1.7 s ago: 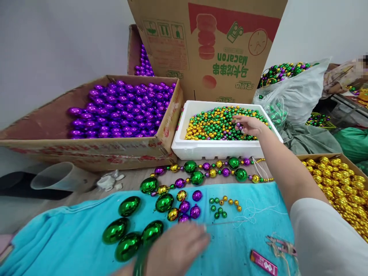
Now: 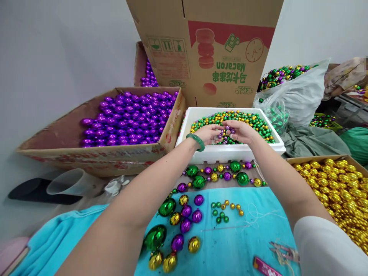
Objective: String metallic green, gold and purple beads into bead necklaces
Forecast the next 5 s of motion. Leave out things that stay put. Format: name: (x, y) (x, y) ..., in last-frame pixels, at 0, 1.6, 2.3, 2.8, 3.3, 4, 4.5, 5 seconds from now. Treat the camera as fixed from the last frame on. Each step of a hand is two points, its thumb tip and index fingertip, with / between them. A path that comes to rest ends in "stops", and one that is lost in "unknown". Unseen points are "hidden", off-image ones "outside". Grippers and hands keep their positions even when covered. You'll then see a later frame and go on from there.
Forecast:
long needle with white thread: (221, 229) (239, 243) outside outside outside (270, 250) (254, 245) (253, 248)
handful of small purple beads: (225, 133) (236, 237) stops
small green bead: hidden hidden hidden hidden hidden (233, 219) (228, 219) (248, 236)
right hand: (226, 124)/(224, 124) (249, 228)/(246, 228) (287, 264)/(283, 252) (319, 266)/(308, 249) (350, 261)/(346, 257) (286, 271)/(280, 263) (277, 272)/(270, 264) (272, 268)/(267, 263)

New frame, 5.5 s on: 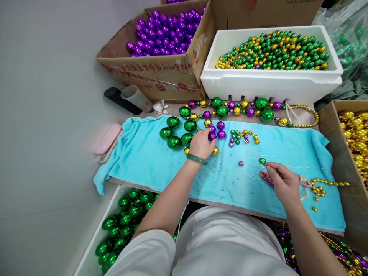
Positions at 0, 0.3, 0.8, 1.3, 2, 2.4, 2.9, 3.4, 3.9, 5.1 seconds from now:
long needle with white thread: (253, 155) (250, 155) (251, 157) (252, 156) (270, 131) (273, 138) (255, 147) (257, 147) (258, 145) (243, 156)
small green bead: (262, 161) (261, 164) (260, 165) (261, 163) (282, 154) (286, 158) (269, 162) (268, 161) (269, 160) (256, 167)
medium purple bead: (212, 136) (221, 135) (224, 136) (234, 140) (277, 144) (280, 147) (260, 152) (260, 151) (262, 151) (247, 159)
small gold bead: hidden hidden hidden hidden hidden (257, 134) (238, 125) (245, 133) (256, 143) (238, 152)
large green bead: (187, 140) (187, 140) (187, 140) (187, 140) (187, 140) (187, 140) (187, 140) (187, 140) (190, 140) (212, 134)
left hand: (216, 140)/(213, 132) (224, 144)/(221, 129) (227, 143)/(225, 130) (233, 144)/(231, 128) (255, 138)/(256, 138) (260, 136)/(263, 133) (236, 126)/(237, 122) (249, 138)/(238, 118) (193, 137)/(186, 135) (209, 132)/(210, 131)
right hand: (267, 168)/(264, 166) (268, 172)/(264, 170) (267, 172)/(263, 170) (267, 169)/(263, 168) (284, 159)/(283, 158) (291, 162)/(288, 162) (274, 167)/(272, 167) (271, 165)/(270, 166) (272, 164)/(271, 164) (262, 172)/(260, 172)

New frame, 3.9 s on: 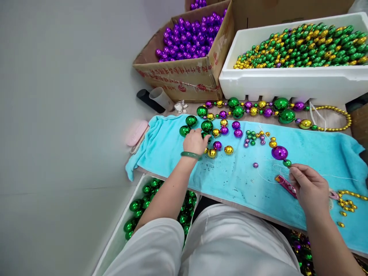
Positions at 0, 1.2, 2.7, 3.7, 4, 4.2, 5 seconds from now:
long needle with white thread: (275, 146) (259, 157) (264, 157) (263, 134) (274, 130) (274, 140) (267, 149)
small green bead: (287, 163) (273, 169) (278, 170) hidden hidden hidden hidden
medium purple bead: (279, 153) (262, 161) (269, 162) hidden hidden hidden (290, 158)
small gold bead: (273, 144) (253, 153) (261, 155) hidden hidden hidden hidden
large green bead: (206, 138) (229, 133) (251, 143) (282, 159) (283, 161) (281, 165) (280, 172)
small light purple bead: (255, 165) (255, 165) (255, 165) (255, 165) (258, 162) (251, 144) (245, 129)
left hand: (209, 135)/(203, 132) (226, 130)/(226, 130) (252, 149)/(246, 134) (248, 120)/(248, 120) (258, 166)/(262, 166) (254, 145)/(255, 142) (245, 131)/(245, 124)
right hand: (291, 168)/(290, 168) (278, 175)/(276, 175) (282, 172)/(283, 169) (282, 149)/(280, 150) (288, 151)/(285, 150) (287, 158)/(284, 155) (286, 165)/(282, 164)

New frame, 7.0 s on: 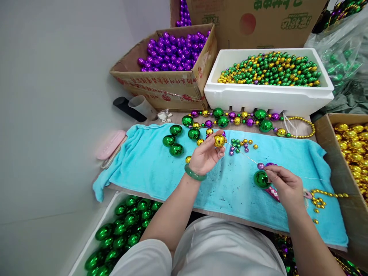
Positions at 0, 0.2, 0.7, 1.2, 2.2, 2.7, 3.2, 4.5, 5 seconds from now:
long needle with white thread: (248, 158) (249, 159) (249, 160) (246, 160) (259, 149) (248, 151) (248, 152) (245, 158) (246, 159)
small light purple bead: (260, 166) (261, 167) (260, 168) (257, 168) (270, 163) (266, 165) (264, 165) (257, 167) (257, 166)
medium gold bead: (220, 141) (225, 146) (229, 148) (228, 145) (262, 154) (255, 158) (254, 157) (247, 160) (247, 159)
small green bead: hidden hidden hidden hidden hidden (228, 135) (228, 136) (239, 154) (238, 152)
medium purple bead: (203, 154) (203, 154) (203, 154) (203, 154) (203, 154) hidden hidden (218, 139) (225, 142)
left hand: (215, 139)/(222, 132) (224, 148)/(225, 135) (227, 151)/(232, 142) (223, 145)/(233, 140) (242, 153)/(245, 155) (227, 135)/(230, 131) (228, 137)/(232, 134) (221, 140)/(220, 133) (226, 144)/(220, 130)
right hand: (267, 172)/(265, 170) (267, 173)/(265, 171) (265, 173)/(263, 172) (261, 172)/(260, 173) (274, 167)/(272, 167) (270, 170)/(269, 170) (268, 170)/(267, 170) (262, 172)/(261, 173) (261, 170)/(260, 171)

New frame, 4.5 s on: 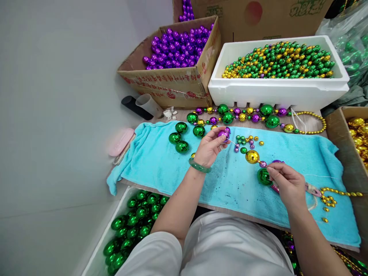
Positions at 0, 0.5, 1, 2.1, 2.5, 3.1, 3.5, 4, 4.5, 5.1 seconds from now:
long needle with white thread: (250, 155) (251, 155) (252, 153) (225, 140) (254, 142) (319, 145) (365, 147) (348, 138) (318, 134) (267, 152)
large green bead: (265, 176) (264, 176) (266, 175) hidden hidden (256, 163) stops
small light purple bead: (263, 164) (262, 163) (266, 161) hidden hidden (245, 161) stops
medium gold bead: (252, 156) (252, 156) (256, 155) (236, 159) stops
small green bead: (244, 150) (243, 149) (246, 149) hidden hidden hidden (228, 153) (228, 153) hidden hidden
medium purple bead: (223, 136) (230, 139) (234, 142) (236, 156) (233, 155) (228, 153) (223, 156) stops
left hand: (226, 137)/(225, 129) (231, 141)/(225, 126) (238, 149)/(232, 130) (207, 123)/(210, 115) (240, 158)/(245, 148) (230, 158)/(232, 147) (221, 161)/(227, 146) (215, 148)/(221, 140) (252, 136)/(255, 135) (247, 125)/(251, 124)
right hand: (268, 169)/(267, 169) (267, 167)/(266, 167) (269, 166)/(270, 165) (240, 150)/(239, 152) (236, 157)/(230, 156) unknown

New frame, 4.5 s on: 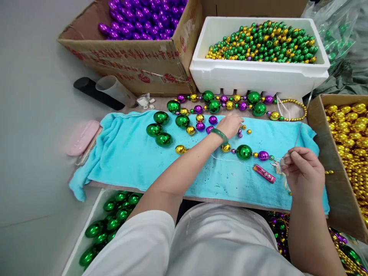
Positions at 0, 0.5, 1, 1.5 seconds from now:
long needle with white thread: (303, 119) (254, 140) (243, 139) (242, 140)
small gold bead: hidden (235, 116) (226, 118) (235, 133)
left hand: (239, 126)/(242, 125) (234, 113)/(238, 112) (224, 116)/(225, 115) (227, 126)/(227, 115)
right hand: (292, 154)/(292, 153) (268, 160)/(265, 157) (260, 161)/(257, 159) (257, 158)/(254, 158)

